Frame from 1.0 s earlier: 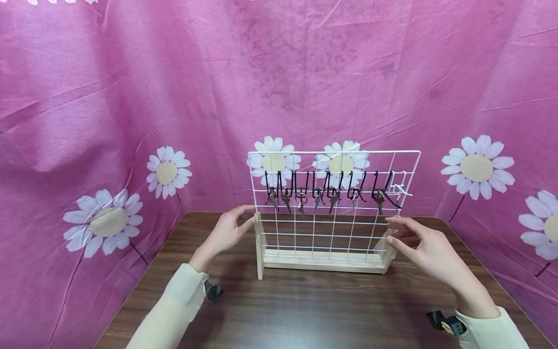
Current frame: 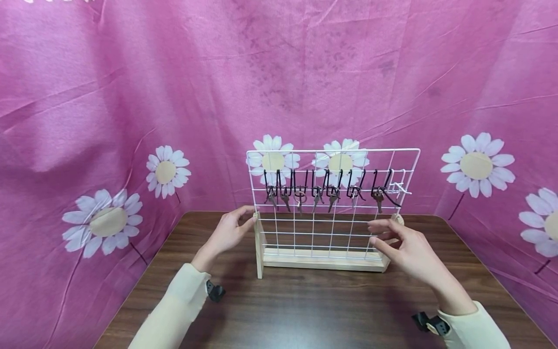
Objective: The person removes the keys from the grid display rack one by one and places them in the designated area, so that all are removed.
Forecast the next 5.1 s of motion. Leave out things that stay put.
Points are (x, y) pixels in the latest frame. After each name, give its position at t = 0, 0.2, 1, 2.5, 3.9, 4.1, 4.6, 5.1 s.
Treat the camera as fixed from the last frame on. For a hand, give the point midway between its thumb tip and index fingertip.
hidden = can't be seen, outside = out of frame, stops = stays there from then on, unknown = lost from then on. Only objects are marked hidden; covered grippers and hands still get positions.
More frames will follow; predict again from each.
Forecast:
right hand: (376, 235) (374, 235) (362, 233) (337, 235) (302, 229) (300, 227) (292, 225) (283, 222)

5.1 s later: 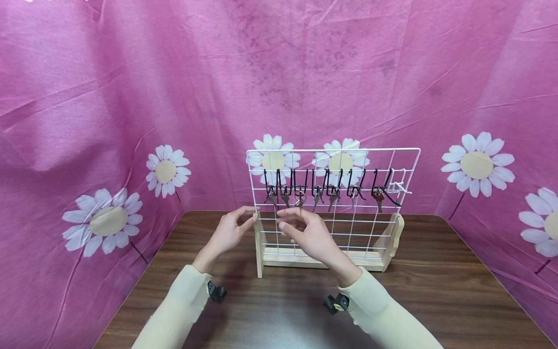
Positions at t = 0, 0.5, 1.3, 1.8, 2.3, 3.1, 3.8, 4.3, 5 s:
right hand: (283, 221) (279, 213) (279, 207) (277, 207) (274, 207) (274, 206) stops

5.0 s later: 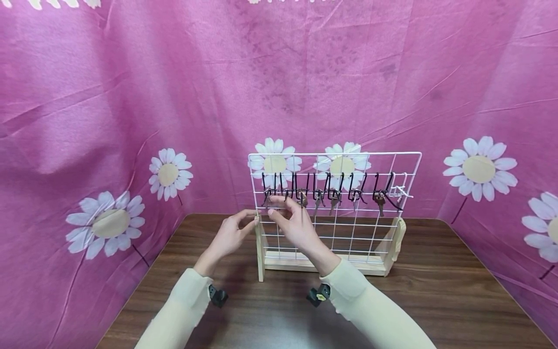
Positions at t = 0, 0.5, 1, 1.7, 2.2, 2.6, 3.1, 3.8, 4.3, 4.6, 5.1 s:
small silver key: (267, 205) (268, 204) (267, 205) (267, 206) (266, 209) (264, 215) (262, 220) (261, 230) (264, 240) (267, 245) (268, 251)
right hand: (273, 206) (273, 206) (273, 208) (272, 206) (272, 210) (272, 215) (272, 218) (269, 226) (272, 236) (274, 241) (276, 248)

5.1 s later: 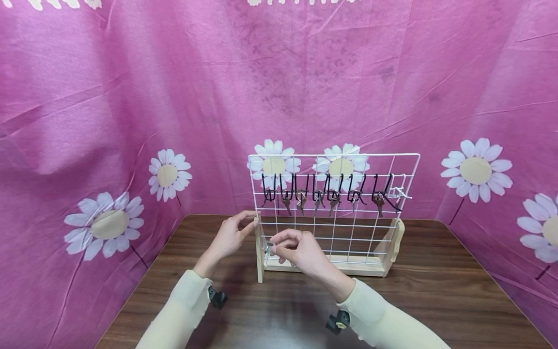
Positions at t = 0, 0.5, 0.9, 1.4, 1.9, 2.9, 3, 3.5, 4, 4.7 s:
small silver key: (268, 252) (269, 260) (271, 267) (271, 281) (270, 287) (273, 301) stops
right hand: (276, 249) (277, 258) (278, 266) (278, 278) (277, 285) (282, 301) stops

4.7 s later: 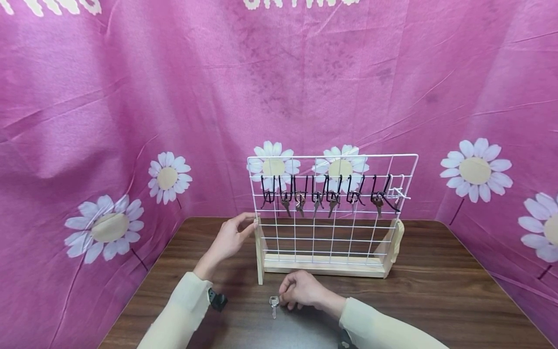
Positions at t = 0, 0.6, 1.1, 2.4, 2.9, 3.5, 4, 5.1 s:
right hand: (285, 302) (285, 290) (286, 278) (291, 232) (295, 218) (294, 214) (289, 213) (288, 215)

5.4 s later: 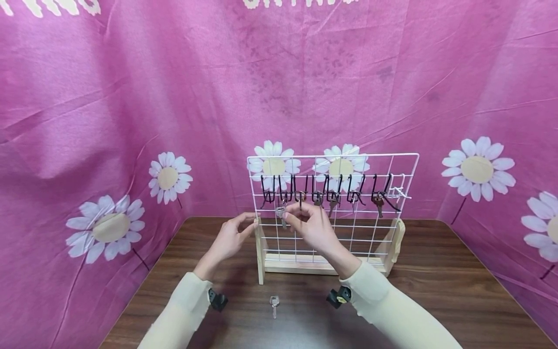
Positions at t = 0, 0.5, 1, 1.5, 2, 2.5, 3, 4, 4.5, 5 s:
small silver key: (282, 216) (282, 218) (282, 220) (280, 223) (282, 235) (283, 247) (285, 260) (285, 284) (285, 295) (286, 301)
right hand: (288, 216) (289, 219) (290, 219) (288, 224) (289, 234) (290, 245) (292, 259) (293, 285) (293, 295) (293, 301)

